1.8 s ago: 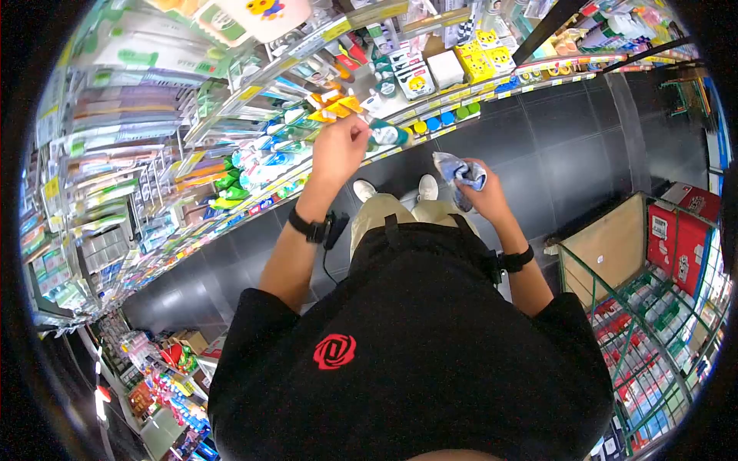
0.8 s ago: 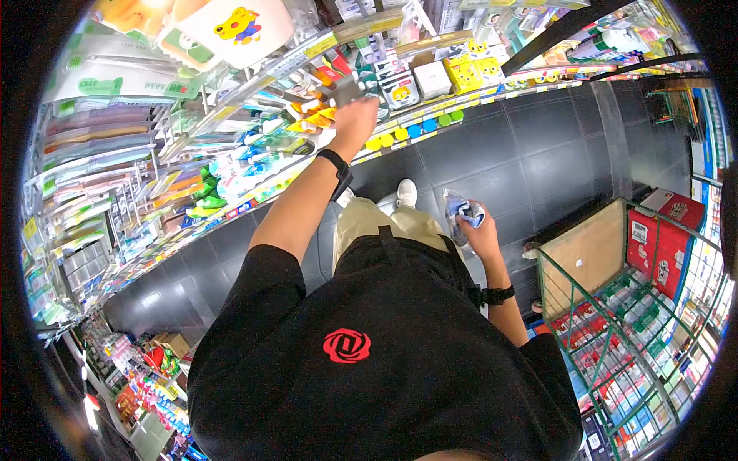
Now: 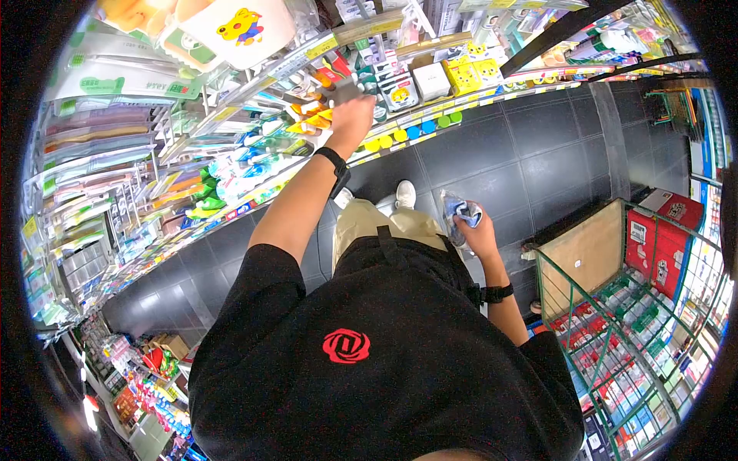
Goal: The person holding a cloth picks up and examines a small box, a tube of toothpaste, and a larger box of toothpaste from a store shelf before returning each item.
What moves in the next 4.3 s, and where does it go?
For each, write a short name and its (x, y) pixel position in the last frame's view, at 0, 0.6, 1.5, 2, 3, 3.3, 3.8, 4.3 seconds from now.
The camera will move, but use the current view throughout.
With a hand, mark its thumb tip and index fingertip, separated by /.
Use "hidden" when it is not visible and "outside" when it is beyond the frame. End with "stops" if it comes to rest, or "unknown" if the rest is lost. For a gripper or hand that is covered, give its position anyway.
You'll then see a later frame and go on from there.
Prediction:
blue and white cloth: (460, 214) (460, 214) (458, 214) (455, 215) (374, 181) (360, 206) (371, 220) (397, 245)
white tube with blue logo: hidden hidden hidden (348, 120) (343, 200) (342, 209) (338, 212) (358, 222)
left hand: (373, 104)/(370, 107) (371, 111)/(368, 107) (351, 119)/(345, 116) (347, 128)/(344, 128) (326, 208)/(328, 210) (337, 209)/(337, 210) (323, 213)/(326, 215) (326, 240)/(324, 237)
right hand: (457, 218)/(465, 204) (456, 218)/(465, 202) (455, 219)/(463, 205) (453, 219)/(461, 205) (376, 197)/(367, 162) (360, 220)/(349, 179) (369, 227)/(351, 189) (387, 196)/(372, 201)

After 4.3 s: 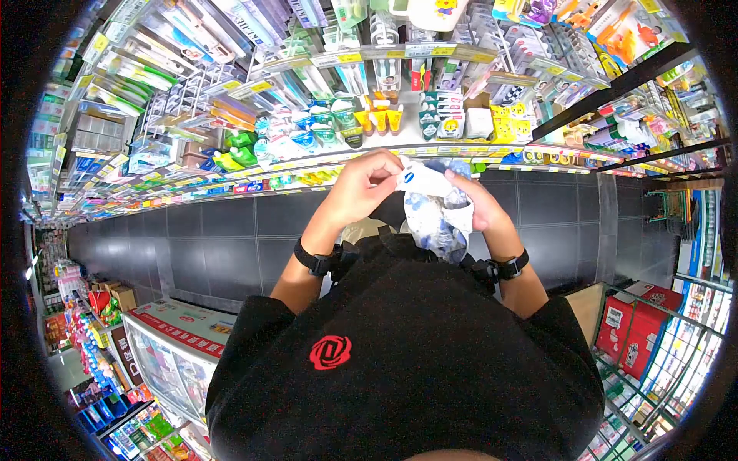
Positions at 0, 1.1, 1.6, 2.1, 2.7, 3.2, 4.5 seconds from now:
blue and white cloth: (439, 219) (437, 198) (439, 210) (449, 187) (451, 195) (450, 197) (434, 197)
white tube with blue logo: (423, 180) (413, 158) (421, 169) (421, 175) (426, 180) (417, 177) (409, 161)
left hand: (398, 179)/(399, 175) (411, 168)/(411, 156) (422, 185)/(423, 153) (424, 193)/(411, 172) (421, 196)/(413, 173) (411, 194)/(403, 168) (406, 162)/(408, 155)
right hand: (447, 171)/(429, 178) (434, 182)/(433, 155) (444, 186)/(431, 167) (455, 168)/(446, 154) (449, 174)/(442, 160) (465, 167)/(452, 159) (426, 190)/(421, 163)

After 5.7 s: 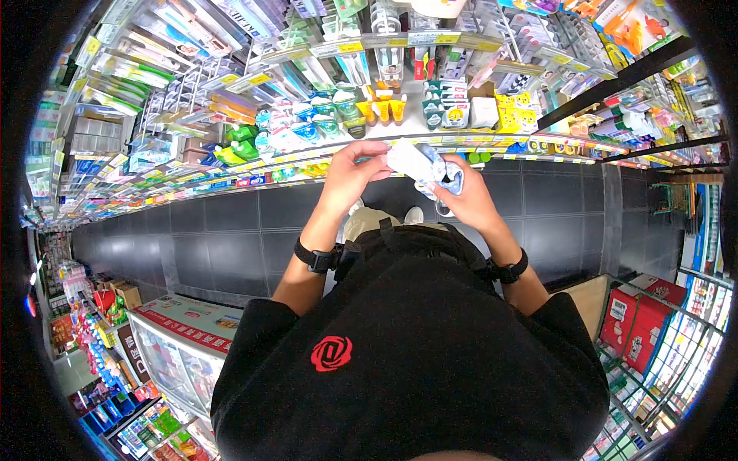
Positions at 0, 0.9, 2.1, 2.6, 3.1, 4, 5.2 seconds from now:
blue and white cloth: (442, 175) (446, 177) (479, 204) (480, 209) (484, 204) (436, 199) (466, 238)
white tube with blue logo: (409, 160) (412, 165) (410, 121) stops
left hand: (385, 156)/(387, 147) (399, 158)/(396, 165) (409, 124)/(410, 124) (410, 119)/(410, 121) (409, 117)/(413, 113) (348, 232)/(345, 226) (356, 256)/(356, 260)
right hand: (431, 188)/(438, 164) (454, 188)/(448, 165) (480, 214)/(486, 197) (481, 220)/(487, 203) (483, 214)/(491, 197) (459, 186)/(443, 179) (489, 226)/(478, 220)

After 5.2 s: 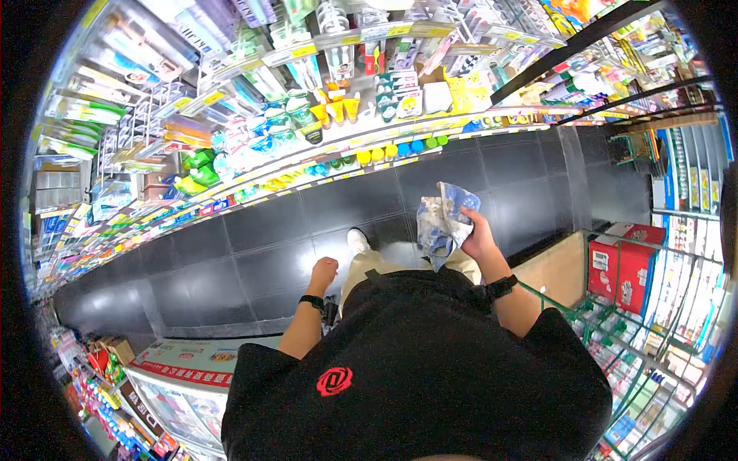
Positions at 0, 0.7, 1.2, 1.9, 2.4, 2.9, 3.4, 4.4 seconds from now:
blue and white cloth: (444, 221) (509, 160) (508, 155) (503, 157) (500, 156) (496, 151) (459, 107) (492, 128)
white toothpaste pack with yellow cartoon: (409, 105) (409, 105) (409, 105) (410, 98) (412, 101) (422, 96) (436, 122) (456, 120)
left hand: (336, 262)/(336, 266) (420, 183)/(413, 181) (427, 125)/(421, 117) (422, 105)/(416, 99) (415, 100)/(414, 103) (424, 99)/(420, 96) (443, 107)/(445, 103) (445, 107)/(446, 108)
right hand: (464, 206)/(452, 202) (519, 152)/(510, 151) (517, 147)/(510, 146) (513, 149)/(507, 147) (511, 147)/(504, 146) (505, 145)/(499, 142) (468, 128)/(462, 99) (487, 124)/(477, 112)

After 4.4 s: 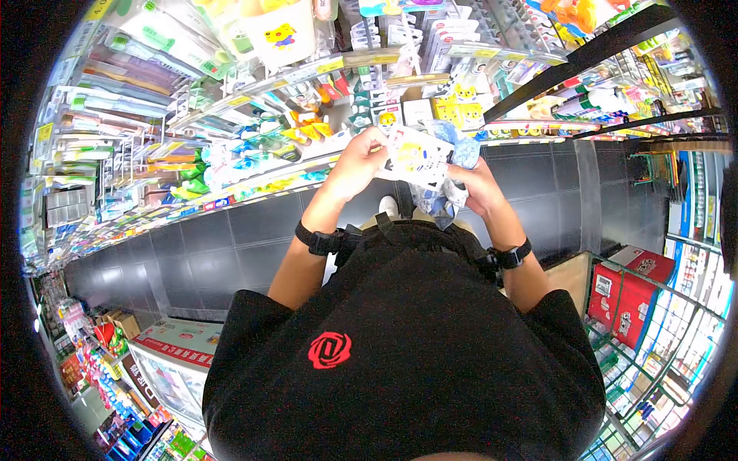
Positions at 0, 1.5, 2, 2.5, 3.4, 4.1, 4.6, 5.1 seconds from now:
blue and white cloth: (452, 171) (421, 166) (422, 165) (426, 195) (439, 195) (463, 199) stops
white toothpaste pack with yellow cartoon: (415, 157) (394, 141) (389, 143) (397, 148) (386, 133) (380, 120) (386, 120) (386, 121)
left hand: (391, 149)/(392, 150) (385, 147)/(393, 136) (385, 151)/(394, 139) (379, 147)/(388, 143) (387, 134)/(386, 131) (383, 120)/(377, 118) (387, 112)/(387, 111) (393, 112)/(394, 102)
right hand: (443, 168)/(438, 150) (430, 189)/(421, 170) (431, 184)/(424, 163) (445, 199)/(431, 183) (446, 195)/(443, 178) (467, 199)/(466, 187) (468, 202)/(466, 192) (468, 203)/(468, 197)

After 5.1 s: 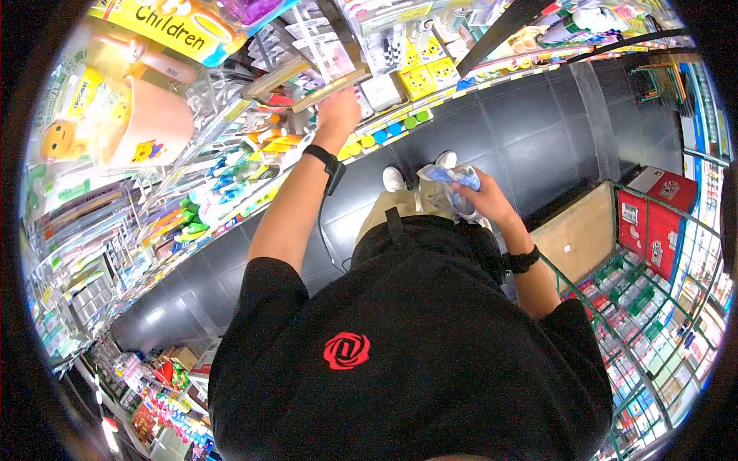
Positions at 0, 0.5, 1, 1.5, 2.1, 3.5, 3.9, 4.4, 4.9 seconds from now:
blue and white cloth: (451, 184) (456, 189) (470, 170) (491, 157) (515, 148) (519, 144) (500, 156) (496, 164) (525, 179)
small white box: (381, 92) (384, 91) (396, 105) (419, 129) (459, 153) (475, 171) (478, 177) (501, 191) (516, 189)
left hand: (350, 100)/(348, 88) (375, 107)/(365, 81) (388, 124)/(376, 97) (415, 146)/(398, 124) (467, 179)/(443, 154) (485, 194)/(462, 169) (485, 205)/(464, 173) (502, 218)/(487, 189) (509, 207)/(481, 184)
right hand: (455, 185)/(455, 175) (458, 189)/(459, 180) (473, 170)/(475, 172) (496, 157)/(493, 159) (524, 143)/(514, 142) (527, 141)/(517, 138) (503, 159)/(490, 149) (517, 174)/(500, 156) (542, 187)/(523, 161)

